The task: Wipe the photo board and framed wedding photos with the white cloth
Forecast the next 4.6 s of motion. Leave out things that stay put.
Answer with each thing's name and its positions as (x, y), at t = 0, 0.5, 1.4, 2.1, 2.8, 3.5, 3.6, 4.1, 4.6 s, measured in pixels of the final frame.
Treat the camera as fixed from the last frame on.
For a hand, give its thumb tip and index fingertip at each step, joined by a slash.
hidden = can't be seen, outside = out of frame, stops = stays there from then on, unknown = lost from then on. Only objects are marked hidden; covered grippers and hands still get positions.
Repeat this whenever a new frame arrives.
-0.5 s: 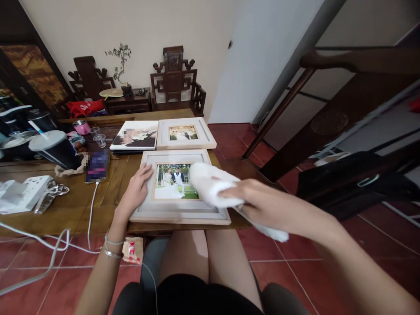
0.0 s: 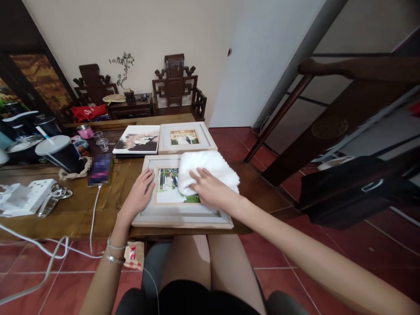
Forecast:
fluffy white cloth: (206, 171) (203, 171) (202, 154) (202, 181) (198, 200) (188, 189) (188, 199) (172, 165) (172, 179)
left hand: (155, 183)/(157, 173) (155, 183)/(157, 174) (155, 184)/(157, 175) (156, 184)/(158, 174) (155, 183)/(156, 175) (154, 182)/(157, 175) (155, 181)/(158, 174) (152, 178)/(152, 164) (147, 180)/(153, 165)
right hand: (201, 193)/(189, 190) (198, 188)/(182, 178) (200, 173)/(186, 168) (201, 199)/(182, 195) (204, 223)/(183, 229) (186, 214)/(171, 216) (191, 223)/(172, 229) (160, 186)/(152, 183) (166, 197)/(154, 197)

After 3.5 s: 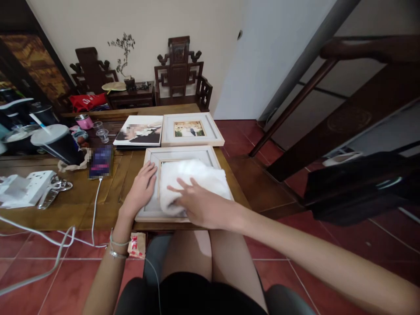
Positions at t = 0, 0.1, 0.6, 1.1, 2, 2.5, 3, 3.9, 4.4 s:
fluffy white cloth: (193, 184) (193, 194) (176, 158) (176, 173) (176, 198) (225, 198) (197, 172) (167, 144) (206, 145)
left hand: (157, 175)/(160, 168) (158, 174)/(160, 167) (155, 171)/(155, 156) (150, 174)/(155, 158) (153, 168)/(160, 167) (158, 176)/(160, 166) (158, 176)/(160, 166) (161, 177)/(162, 169) (158, 177)/(163, 170)
right hand: (191, 209)/(174, 210) (197, 219)/(176, 224) (163, 180)/(155, 176) (169, 191)/(157, 191) (156, 230)/(151, 225) (211, 230)/(197, 227) unknown

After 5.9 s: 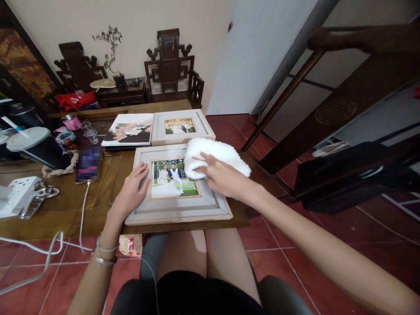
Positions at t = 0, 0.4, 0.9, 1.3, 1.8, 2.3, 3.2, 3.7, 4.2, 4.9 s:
fluffy white cloth: hidden (221, 179) (196, 148) (212, 192) (194, 148) (199, 193) (187, 193) (166, 156) (177, 168) (201, 196)
left hand: (151, 178)/(153, 168) (150, 178)/(151, 167) (149, 177)/(152, 167) (149, 178)/(151, 166) (148, 178)/(148, 166) (148, 178)/(148, 166) (148, 178)/(149, 166) (145, 173)/(142, 156) (146, 174)/(148, 165) (147, 174)/(148, 165)

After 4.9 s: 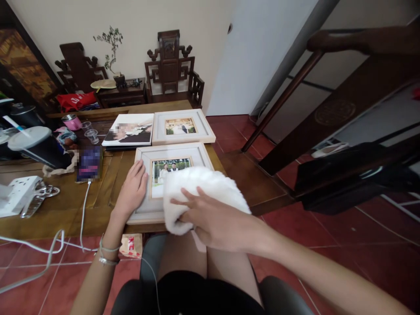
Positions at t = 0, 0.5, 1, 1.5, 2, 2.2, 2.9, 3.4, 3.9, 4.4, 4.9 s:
fluffy white cloth: (202, 195) (239, 195) (220, 166) (212, 155) (169, 145) (195, 144) (220, 169) (203, 168) (191, 167) (199, 180) (187, 154)
right hand: (199, 227)/(180, 231) (235, 226)/(213, 226) (224, 195)/(203, 194) (211, 171)/(192, 168) (166, 162)/(157, 161) (192, 158)/(181, 158) (219, 186)/(201, 189) (194, 191)/(184, 186) (187, 187)/(171, 181) (197, 205)/(182, 206) (184, 174)/(170, 169)

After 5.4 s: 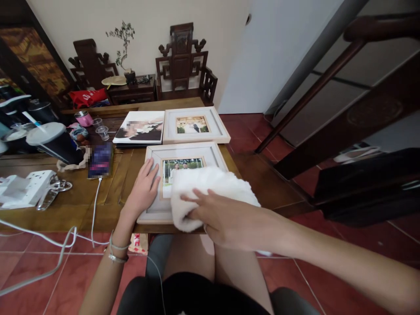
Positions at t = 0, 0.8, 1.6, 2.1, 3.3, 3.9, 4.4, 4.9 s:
fluffy white cloth: (209, 194) (183, 177) (225, 195) (222, 203) (204, 144) (254, 192) (236, 166) hidden
left hand: (159, 177)/(161, 165) (155, 170)/(155, 156) (158, 176)/(161, 165) stops
right hand: (206, 223)/(195, 230) (178, 210)/(167, 207) (224, 227)/(210, 237) (219, 240)/(200, 238) (197, 158)/(188, 157) (256, 221)/(239, 231) (232, 195)/(215, 192) unknown

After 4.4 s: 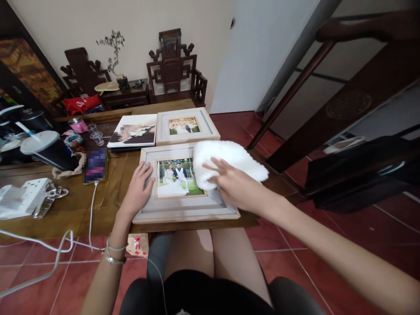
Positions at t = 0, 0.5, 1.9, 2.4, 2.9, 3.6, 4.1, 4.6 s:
fluffy white cloth: (225, 163) hidden (209, 190) (194, 152) (198, 191) (172, 164) (173, 174) (201, 202)
left hand: (154, 178)/(155, 168) (155, 178)/(156, 168) (155, 178)/(156, 167) (155, 178)/(157, 167) (153, 175)/(155, 164) (149, 177)/(148, 154) (144, 174)/(149, 158) (153, 177)/(156, 167)

